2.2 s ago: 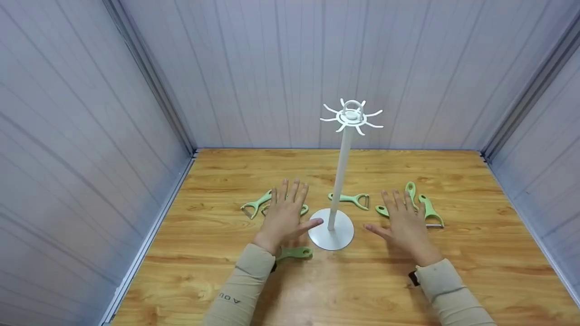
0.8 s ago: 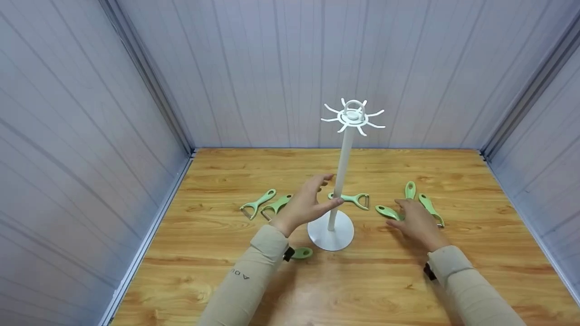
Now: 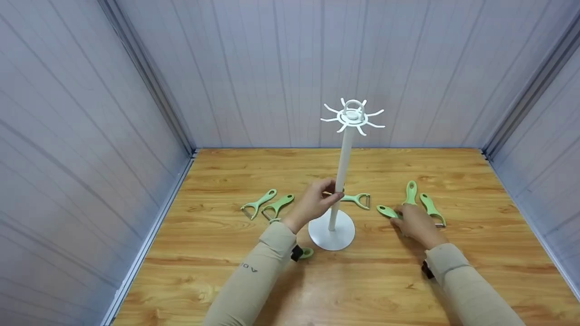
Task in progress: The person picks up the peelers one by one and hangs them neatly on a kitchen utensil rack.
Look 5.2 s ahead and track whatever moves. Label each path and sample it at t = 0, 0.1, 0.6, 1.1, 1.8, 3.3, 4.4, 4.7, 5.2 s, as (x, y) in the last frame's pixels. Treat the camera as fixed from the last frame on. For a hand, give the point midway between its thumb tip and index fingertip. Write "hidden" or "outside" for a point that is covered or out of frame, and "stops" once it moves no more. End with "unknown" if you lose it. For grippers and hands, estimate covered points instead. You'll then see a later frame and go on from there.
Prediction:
green peeler: (392, 215) (392, 214) (390, 206) (389, 195) (386, 182) (383, 162) (363, 150) (361, 152) (358, 152)
right hand: (389, 220) (389, 219) (388, 207) (387, 197) (384, 185) (378, 166) (358, 155) (354, 160) (365, 161)

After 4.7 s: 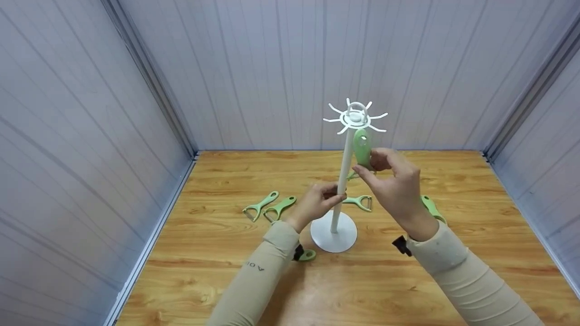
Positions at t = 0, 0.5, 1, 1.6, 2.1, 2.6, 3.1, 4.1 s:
right hand: (357, 161) (368, 161) (384, 164) (392, 175) (387, 184) (378, 192) (368, 195) (359, 199)

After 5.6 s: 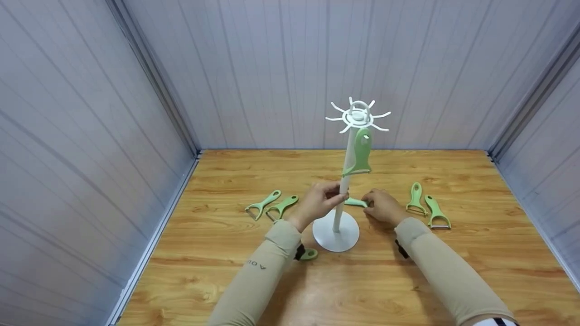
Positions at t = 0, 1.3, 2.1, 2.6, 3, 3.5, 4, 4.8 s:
pale mint peeler: (359, 203) (370, 202) (375, 192) (380, 185) (384, 180) (389, 171) (397, 158) (404, 148)
right hand: (360, 204) (371, 204) (376, 196) (380, 189) (383, 184) (387, 176) (394, 164) (399, 154)

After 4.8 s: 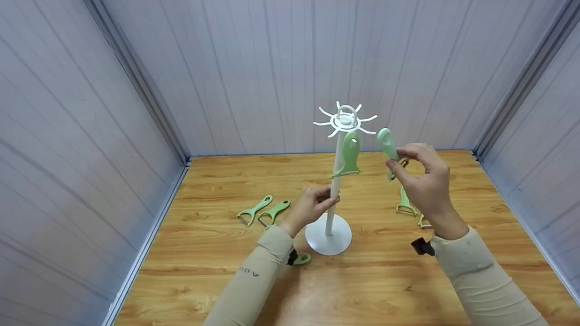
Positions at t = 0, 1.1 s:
pale mint peeler: (391, 150) (369, 152)
right hand: (387, 156) (366, 159)

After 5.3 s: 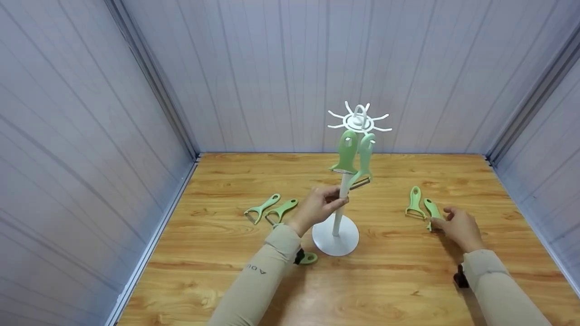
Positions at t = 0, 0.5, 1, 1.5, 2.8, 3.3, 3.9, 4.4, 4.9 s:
green peeler: (434, 213) (434, 212) (435, 213) (438, 211) (419, 177) (412, 173) (410, 165) (409, 159) (409, 152)
right hand: (436, 213) (432, 211) (428, 218) (433, 211) (412, 180) (405, 177) (405, 172) (404, 165) (402, 159)

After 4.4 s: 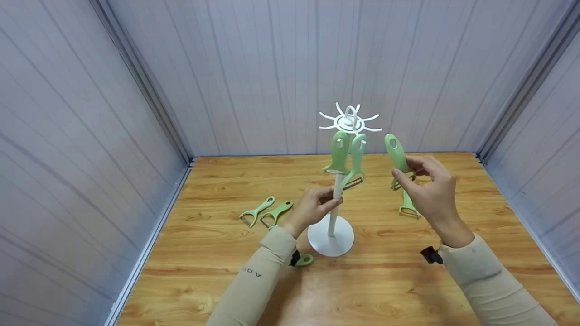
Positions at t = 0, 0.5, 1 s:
green peeler: (398, 158) (396, 151) (386, 148)
right hand: (395, 164) (393, 158) (383, 154)

